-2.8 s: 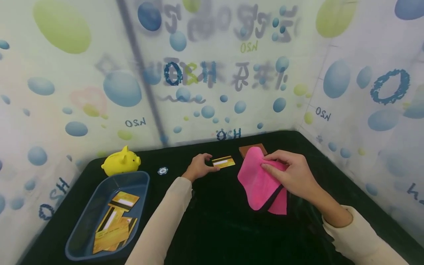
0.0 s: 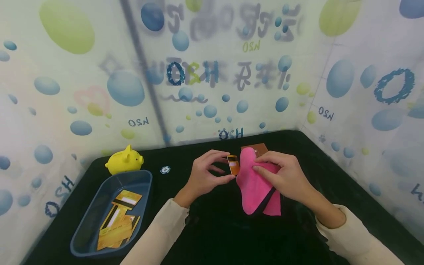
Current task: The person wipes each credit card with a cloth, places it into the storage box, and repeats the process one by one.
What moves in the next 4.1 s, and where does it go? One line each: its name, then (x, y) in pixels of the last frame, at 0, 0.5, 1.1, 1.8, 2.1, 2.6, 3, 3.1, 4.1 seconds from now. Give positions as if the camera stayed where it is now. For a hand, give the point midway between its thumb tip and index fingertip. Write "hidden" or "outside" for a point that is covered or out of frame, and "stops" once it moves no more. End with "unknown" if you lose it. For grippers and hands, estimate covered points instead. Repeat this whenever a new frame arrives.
gold credit card: (234, 165) (237, 173) (239, 179) (241, 184) (239, 181) (236, 175) (237, 172) (237, 172) (229, 155)
pink cloth: (256, 183) (252, 186) (252, 189) (255, 186) (254, 183) (254, 181) (252, 179) (252, 180) (257, 175)
left hand: (228, 166) (235, 174) (238, 181) (238, 188) (234, 187) (226, 180) (219, 178) (220, 175) (217, 160)
right hand: (251, 166) (243, 170) (242, 174) (244, 170) (245, 167) (247, 162) (248, 163) (248, 163) (255, 157)

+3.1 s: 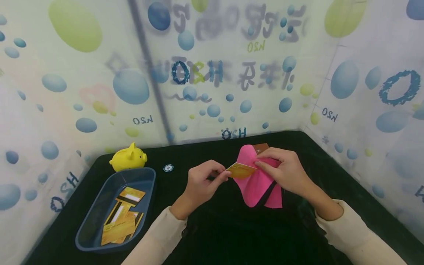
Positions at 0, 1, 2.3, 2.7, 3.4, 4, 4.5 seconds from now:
gold credit card: (241, 171) (234, 154) (234, 166) (234, 173) (234, 180) (231, 176) (198, 169)
pink cloth: (256, 179) (261, 174) (252, 182) (249, 185) (248, 186) (248, 182) (252, 173)
left hand: (225, 174) (221, 159) (229, 171) (232, 176) (232, 184) (222, 183) (186, 178)
right hand: (252, 162) (259, 157) (243, 166) (237, 170) (237, 170) (240, 164) (249, 159)

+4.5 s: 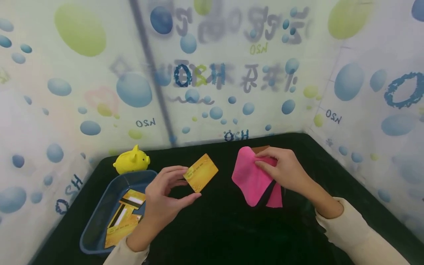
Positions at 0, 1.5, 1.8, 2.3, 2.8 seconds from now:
pink cloth: (254, 177) (265, 174) (264, 174) (269, 175) hidden
left hand: (189, 182) (132, 185) (152, 180) (190, 182) unknown
right hand: (251, 162) (263, 159) (263, 158) (269, 158) unknown

